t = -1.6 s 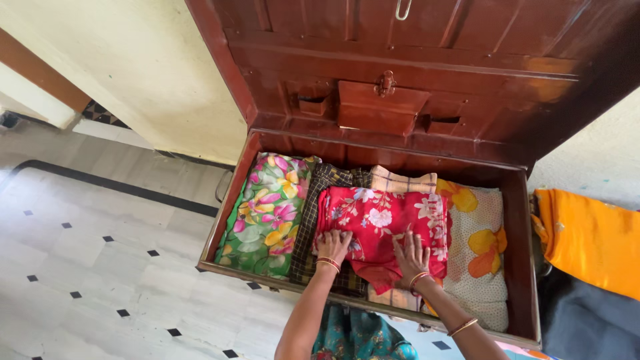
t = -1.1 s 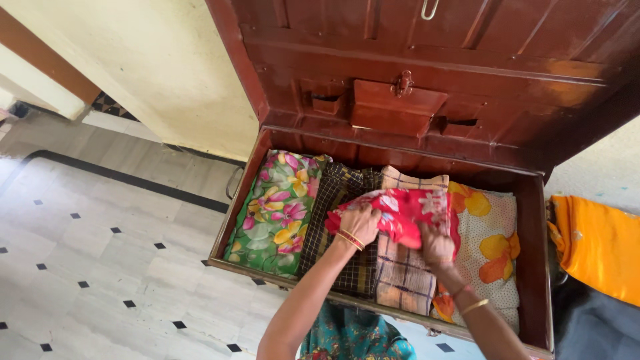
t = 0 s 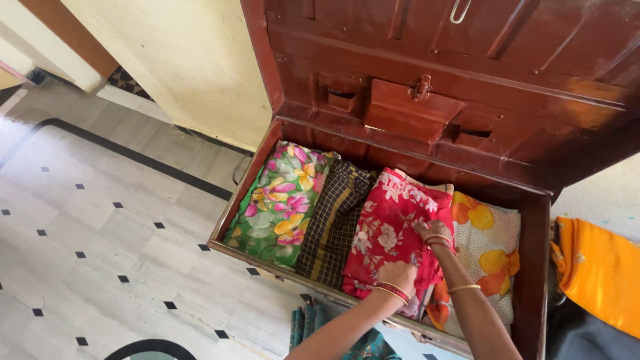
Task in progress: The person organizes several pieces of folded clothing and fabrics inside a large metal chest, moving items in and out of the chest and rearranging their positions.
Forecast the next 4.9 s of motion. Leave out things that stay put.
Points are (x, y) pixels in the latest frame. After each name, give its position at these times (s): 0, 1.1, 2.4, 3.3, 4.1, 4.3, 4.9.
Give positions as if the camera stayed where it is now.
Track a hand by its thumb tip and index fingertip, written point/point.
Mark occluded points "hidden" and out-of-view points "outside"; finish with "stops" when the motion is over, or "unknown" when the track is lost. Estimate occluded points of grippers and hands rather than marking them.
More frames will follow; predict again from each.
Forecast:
red floral saree: (396, 235) (344, 229) (349, 242) (349, 242) (329, 221) (329, 220) (335, 213)
red floral blouse: hidden (405, 223) (437, 262) (407, 259) (393, 224) (388, 222) (387, 228)
left hand: (411, 280)/(409, 277) (378, 255)/(367, 227) (372, 225)/(401, 244) (401, 213)/(393, 220) (296, 209)/(280, 196) (299, 209)/(284, 199) (319, 200)/(311, 186)
right hand: (409, 221)/(424, 224) (409, 259)/(406, 237) (474, 225)/(465, 234) (434, 262)/(436, 251) (369, 250)/(367, 233) (368, 251)/(367, 224) (346, 265)/(352, 230)

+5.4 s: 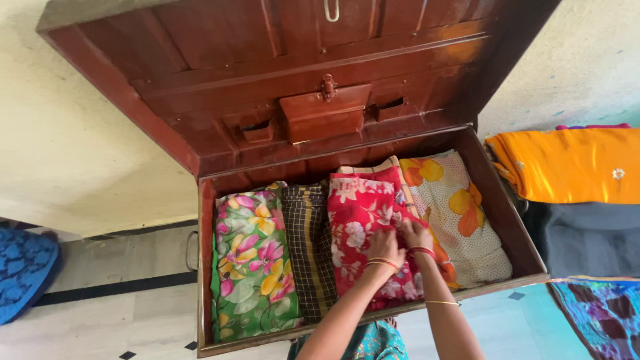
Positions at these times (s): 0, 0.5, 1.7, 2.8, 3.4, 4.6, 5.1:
red floral saree: (372, 230) (376, 226) (325, 245) (326, 255) stops
red floral blouse: hidden hidden (377, 228) (405, 226) (424, 227) (397, 230) (394, 232)
left hand: (402, 251)/(391, 232) (377, 245)/(377, 235) (274, 224)/(267, 215) (383, 196)/(379, 203) (404, 233)/(404, 236) (349, 233)/(344, 232) (390, 247)/(367, 216)
right hand: (403, 216)/(407, 221) (389, 235)/(405, 227) (339, 252)/(345, 253) (447, 258)/(421, 254) (453, 236)/(484, 190) (432, 228)/(438, 174) (418, 231)/(412, 199)

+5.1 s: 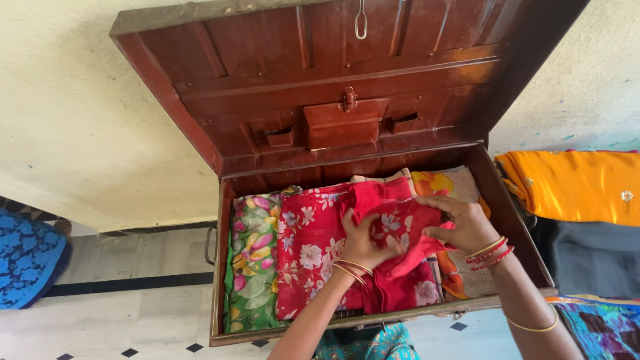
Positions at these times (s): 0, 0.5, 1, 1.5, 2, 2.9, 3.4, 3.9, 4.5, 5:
red floral saree: (340, 250) (340, 250) (340, 250) (340, 250) (340, 250) (328, 236) (377, 227) (378, 229) (344, 238) (349, 251)
red floral blouse: (402, 232) (420, 166) (385, 228) (385, 237) (371, 236) (383, 229) hidden hidden (390, 240) (398, 210)
left hand: (398, 247)/(376, 217) (392, 175)/(389, 154) (366, 257)/(364, 233) (369, 231)/(346, 226) (347, 226)/(331, 213) (299, 240)/(294, 240) (419, 225)/(405, 203) (397, 268)/(398, 253) (326, 263)/(314, 254) (371, 233)/(364, 234)
right hand: (425, 231)/(420, 200) (432, 170)/(437, 167) (395, 264)/(398, 265) (399, 285)/(394, 265) (372, 286)/(364, 249) (356, 268)/(355, 237) (408, 225)/(414, 221) (408, 225)/(408, 228) (396, 236)/(412, 226) (419, 201)/(415, 202)

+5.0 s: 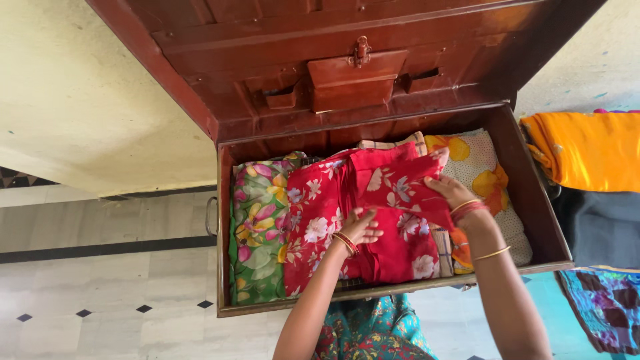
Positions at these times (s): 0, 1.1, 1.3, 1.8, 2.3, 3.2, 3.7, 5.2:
red floral saree: (350, 220) (350, 220) (350, 220) (350, 220) (362, 225) (347, 218) (368, 217) (349, 234)
red floral blouse: (405, 187) (404, 185) (408, 211) (403, 243) (408, 147) (382, 205) (392, 201) (381, 214)
left hand: (374, 210)/(366, 209) (372, 180)/(365, 163) (394, 196)/(373, 157) (386, 225)/(391, 212) (332, 196)/(313, 181) (313, 239)/(293, 208) (368, 217)/(360, 178) (360, 221)/(347, 230)
right hand: (428, 178)/(423, 179) (436, 187)/(439, 166) (436, 186)/(459, 153) (430, 233)/(444, 217) (413, 175)/(415, 174) (385, 245)/(378, 243) (380, 240)/(376, 213) (392, 223)/(401, 216)

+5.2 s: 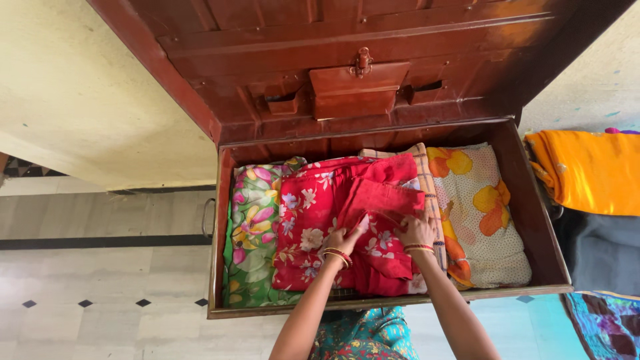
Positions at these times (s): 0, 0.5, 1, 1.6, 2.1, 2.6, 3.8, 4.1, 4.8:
red floral blouse: (382, 222) (420, 214) (442, 180) (460, 214) (446, 212) (432, 216) (444, 256) (399, 188) (390, 186)
left hand: (360, 229)/(348, 237) (374, 238)/(387, 228) (413, 213)/(417, 176) (391, 151)/(410, 154) (395, 164)/(408, 173) (388, 165)/(400, 172) (419, 224)/(422, 211) (361, 197)/(353, 173) (310, 243)/(284, 225)
right hand: (393, 232)/(402, 225) (462, 220)/(461, 213) (504, 138)/(523, 123) (505, 183)/(473, 159) (518, 197)/(470, 174) (537, 199)/(473, 171) (423, 248)/(427, 197) (427, 188)/(418, 163) (399, 216)/(397, 198)

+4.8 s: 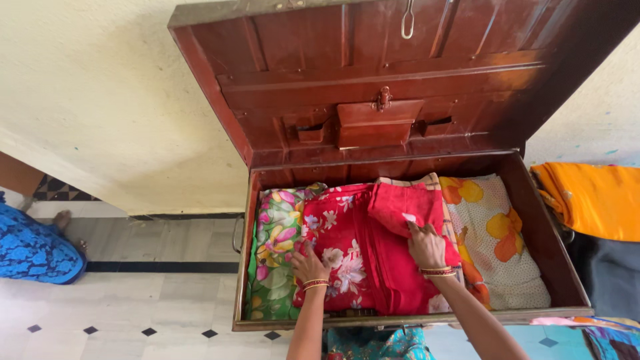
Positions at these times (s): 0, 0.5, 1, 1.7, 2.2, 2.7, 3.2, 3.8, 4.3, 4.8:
red floral saree: (365, 250) (364, 248) (367, 248) (399, 242) (401, 246) (405, 243) (408, 233) (404, 246) (462, 261) outside
red floral blouse: (405, 208) (406, 224) (409, 228) hidden hidden hidden hidden hidden hidden hidden
left hand: (328, 261)/(304, 242) (329, 256)/(300, 246) (343, 265)/(339, 253) (422, 302)/(429, 282) (382, 263)/(369, 248) (405, 275)/(397, 265) (407, 252)/(409, 251) (392, 274)/(382, 251) (429, 238)/(469, 208) (597, 271)/(605, 257)
right hand: (414, 236)/(412, 220) (405, 278)/(388, 246) (392, 268)/(390, 242) (442, 249)/(442, 243) (424, 231)/(433, 230) (430, 230)/(444, 229) (417, 233)/(435, 219) (416, 231)/(420, 233) (443, 245)/(447, 235) outside/(632, 257)

